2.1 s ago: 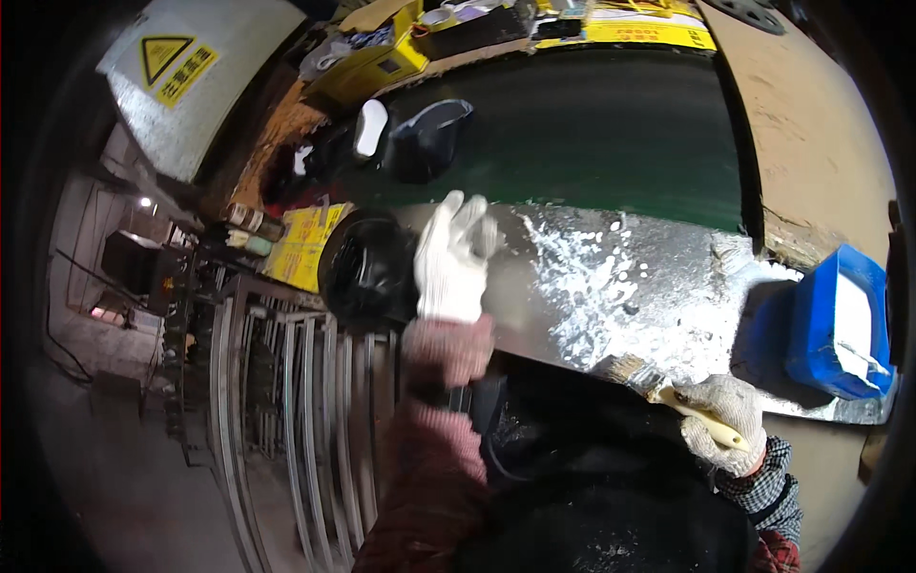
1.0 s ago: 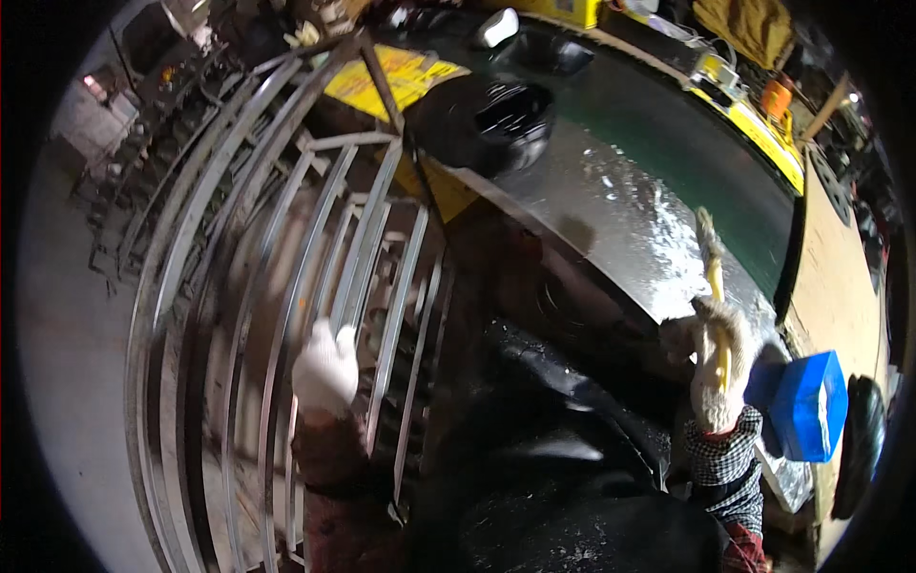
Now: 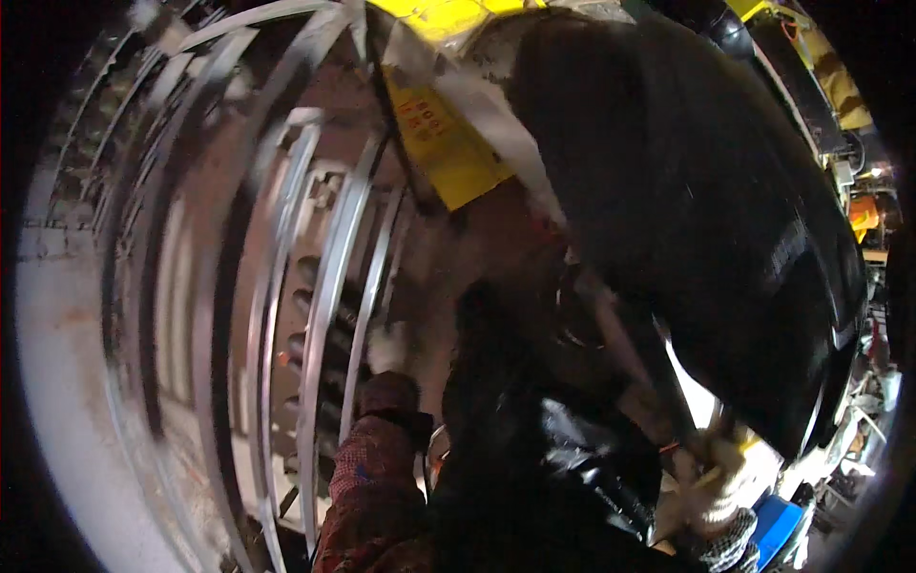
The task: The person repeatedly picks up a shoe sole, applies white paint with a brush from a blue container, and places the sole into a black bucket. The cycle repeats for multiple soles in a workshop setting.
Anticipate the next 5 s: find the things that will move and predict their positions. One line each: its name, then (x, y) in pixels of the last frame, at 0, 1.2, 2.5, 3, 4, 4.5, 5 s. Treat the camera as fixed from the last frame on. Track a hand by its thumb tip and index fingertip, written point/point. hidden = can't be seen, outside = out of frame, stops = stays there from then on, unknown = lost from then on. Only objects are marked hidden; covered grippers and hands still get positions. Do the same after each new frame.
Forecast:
wooden-handled paint brush: (711, 451) (747, 384) (750, 568) (785, 491) (748, 502) (770, 518) (749, 553)
green shoe last with white sole: hidden (442, 371) (675, 491) (666, 479) (665, 480) (664, 479) (707, 443)
left hand: (405, 324)/(389, 315) (393, 385)/(414, 374) (604, 491)/(625, 519) (592, 472)/(621, 500) (595, 468)/(637, 489) (588, 474)/(629, 485) (661, 461)/(671, 450)
right hand: (678, 451)/(705, 430) (671, 441)/(695, 419) outside/(752, 567) (785, 508)/(777, 493) (753, 514)/(754, 496) (740, 541)/(755, 534) (733, 560)/(753, 555)

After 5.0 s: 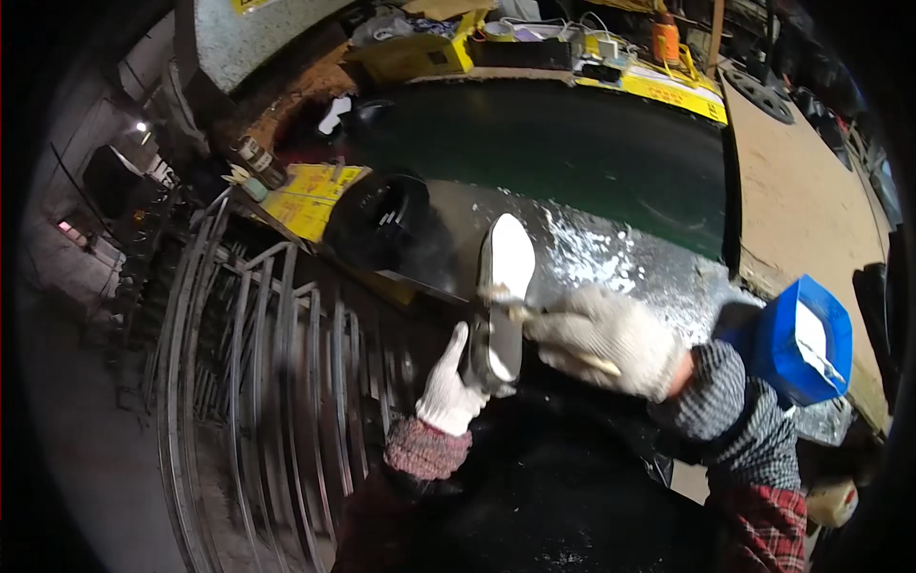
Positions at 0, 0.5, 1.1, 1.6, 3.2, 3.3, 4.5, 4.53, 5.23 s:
wooden-handled paint brush: (537, 321) (649, 337) (854, 336) (839, 409) (753, 315) (726, 319) (649, 323) (638, 321) (488, 260)
green shoe last with white sole: (502, 301) (377, 117) stops
black shoe upper: hidden hidden (290, 203) (512, 307) (514, 303) (501, 306) (464, 115) stops
left hand: (462, 325)/(492, 324) (424, 217)/(411, 193) (336, 239)/(354, 225) (533, 351)/(540, 317) (536, 347)/(542, 324) (519, 350)/(519, 324) (421, 240)/(425, 230) (387, 271)/(388, 257) (272, 416)/(262, 417)
right hand: (564, 348)/(549, 320) (655, 357)/(655, 339) (847, 363)/(851, 346) (845, 417)/(845, 414) (759, 338)/(742, 325) (722, 335)/(698, 340) (656, 349)/(659, 321) (650, 349)/(650, 320) (474, 305)/(490, 272)

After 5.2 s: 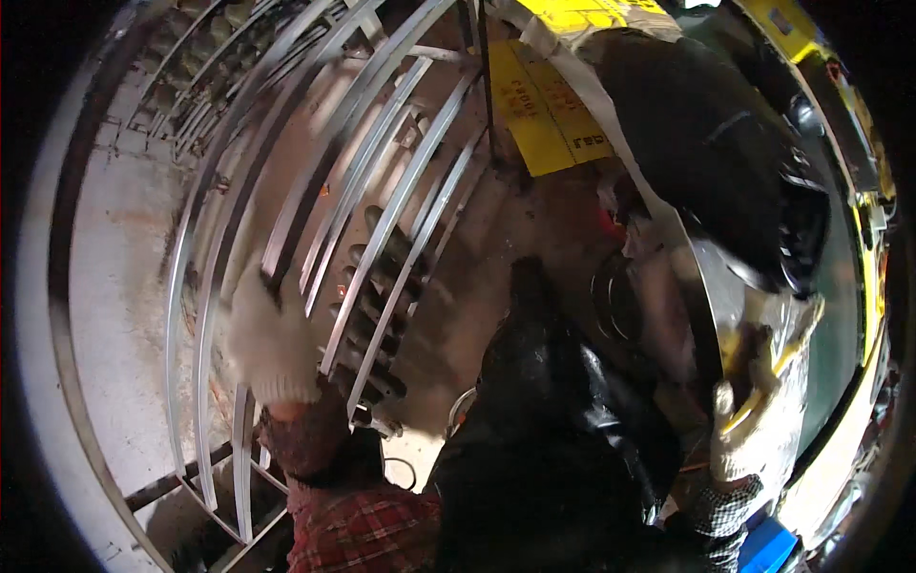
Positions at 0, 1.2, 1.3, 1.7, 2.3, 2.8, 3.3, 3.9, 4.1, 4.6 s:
wooden-handled paint brush: (776, 368) (756, 385) (765, 339) (776, 497) (750, 571) (734, 541) (800, 458) (663, 571) (662, 563) (704, 526)
green shoe last with white sole: hidden (477, 280) (487, 283) (576, 466) (691, 467) (677, 399) (676, 413) (690, 420) (690, 422) (666, 404)
left hand: (285, 280)/(264, 270) (467, 268)/(482, 272) (480, 276)/(493, 283) (492, 530)/(590, 465) (708, 519)/(708, 506) (641, 396)/(667, 445) (636, 393)/(666, 439) (671, 431)/(693, 459) (670, 430)/(697, 464) (633, 389)/(665, 420)
right hand: (724, 383)/(755, 358) (696, 407)/(731, 381) (687, 389)/(721, 364) (741, 523)/(763, 514) (761, 572)/(755, 570) (728, 552)/(750, 534) (808, 468)/(803, 453) outside/(670, 572) outside/(675, 563) (682, 548)/(701, 542)

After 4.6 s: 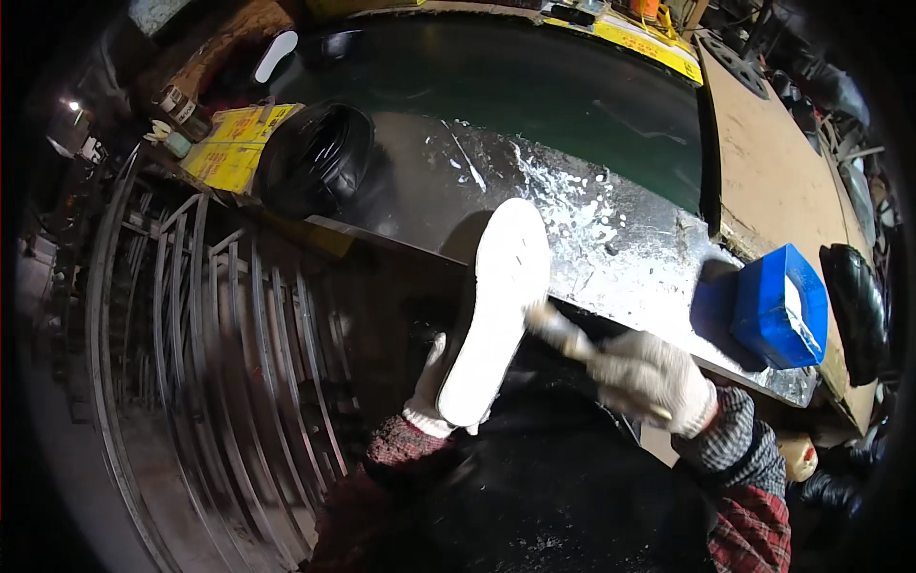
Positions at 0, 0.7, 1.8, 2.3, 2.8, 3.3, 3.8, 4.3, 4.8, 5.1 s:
wooden-handled paint brush: (584, 351) (589, 304) (830, 346) (641, 218) (500, 342) (624, 391) (644, 343) (637, 285) (447, 192) (531, 197)
green shoe last with white sole: (495, 312) (433, 129) (391, 45) stops
black shoe upper: hidden hidden (477, 228) (499, 307) (545, 225) (522, 261) (469, 198) (375, 45) stops
left hand: (437, 326)/(496, 322) (392, 168)/(411, 159) (446, 262)/(469, 281) (498, 319)/(496, 272) (519, 298)/(530, 286) (510, 274)/(525, 290) (471, 223)/(466, 201) (439, 272)/(461, 290) (370, 440)/(366, 439) (334, 428)/(340, 421)
right hand: (605, 390)/(594, 364) (607, 345)/(603, 312) (835, 355)/(836, 351) (660, 264)/(658, 229) (498, 385)/(487, 311) (667, 382)/(654, 372) (652, 374)/(652, 345) (665, 323)/(664, 290) (439, 271)/(436, 200) (542, 287)/(507, 226)

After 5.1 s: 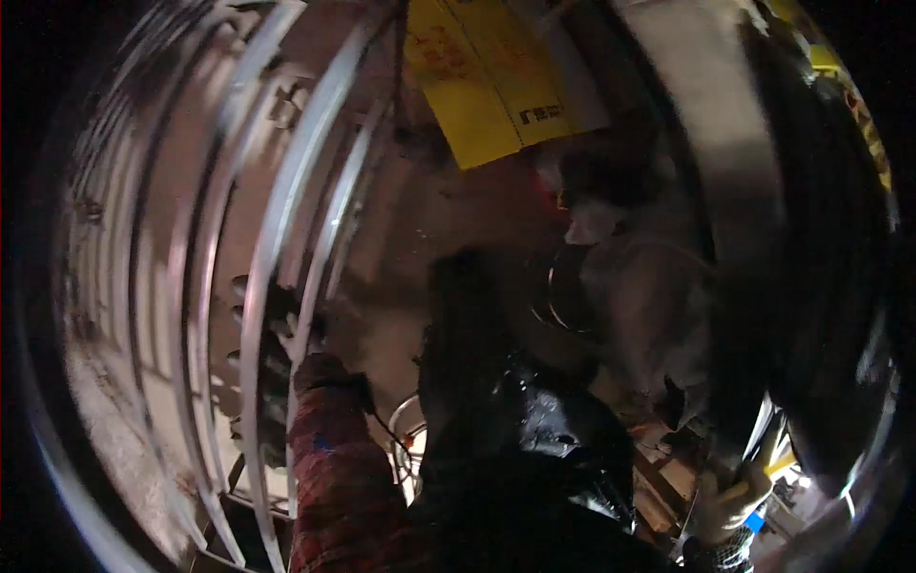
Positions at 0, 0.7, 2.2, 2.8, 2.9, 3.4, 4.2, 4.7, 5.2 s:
wooden-handled paint brush: (766, 466) (757, 373) (755, 456) (697, 545) (735, 517) (684, 525) (732, 506) (712, 489) (744, 529)
green shoe last with white sole: hidden (401, 308) (578, 327) (594, 327) (603, 328) (601, 326) (647, 167) (742, 46) (742, 46)
black shoe upper: hidden hidden hidden hidden hidden hidden hidden (761, 204) (845, 306)
left hand: (281, 321)/(288, 311) (394, 349)/(419, 339) (616, 445)/(628, 468) (610, 420)/(640, 428) (633, 434)/(657, 458) (632, 444)/(648, 470) (759, 338)/(748, 329) (784, 219)/(773, 138) unknown
right hand: (711, 480)/(747, 463) (681, 417)/(714, 392) (753, 466)/(754, 449) (698, 553)/(701, 537) (733, 527)/(726, 515) (691, 534)/(691, 518) (711, 517)/(731, 517) (699, 498)/(715, 492) (736, 538)/(744, 532)

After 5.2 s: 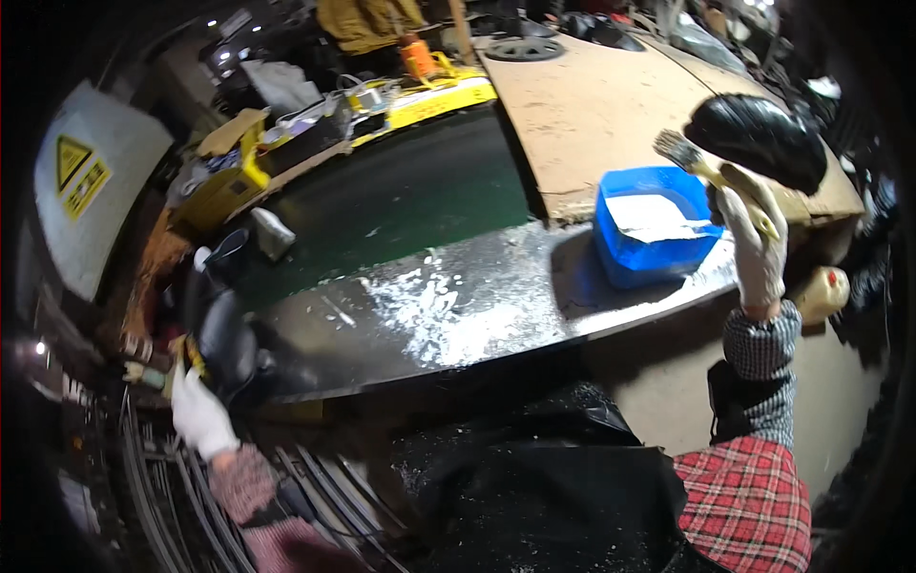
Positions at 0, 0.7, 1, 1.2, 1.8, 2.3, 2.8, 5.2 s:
wooden-handled paint brush: (713, 178) (706, 216) (699, 211) (646, 191) (465, 233) (440, 310) (188, 215) (378, 351)
black shoe upper: (226, 344) (234, 345) (209, 333) (251, 330) (358, 326) (346, 398) (353, 505) (419, 347)
black shoe upper: hidden hidden hidden (297, 265) (447, 380) (448, 416) (195, 359) (255, 325)
left hand: (188, 370)/(183, 361) (191, 353)/(185, 351) (165, 352)/(156, 342) (202, 366)/(193, 340) (343, 361)/(351, 350) (369, 442)/(359, 422) (361, 515)/(340, 511) (434, 390)/(432, 370)
right hand: (729, 198)/(726, 172) (721, 234)/(718, 209) (717, 232)/(712, 204) (663, 265)/(643, 211) (443, 315)/(446, 271) (472, 376)/(460, 378) (225, 261)/(193, 261) (406, 355)/(380, 325)

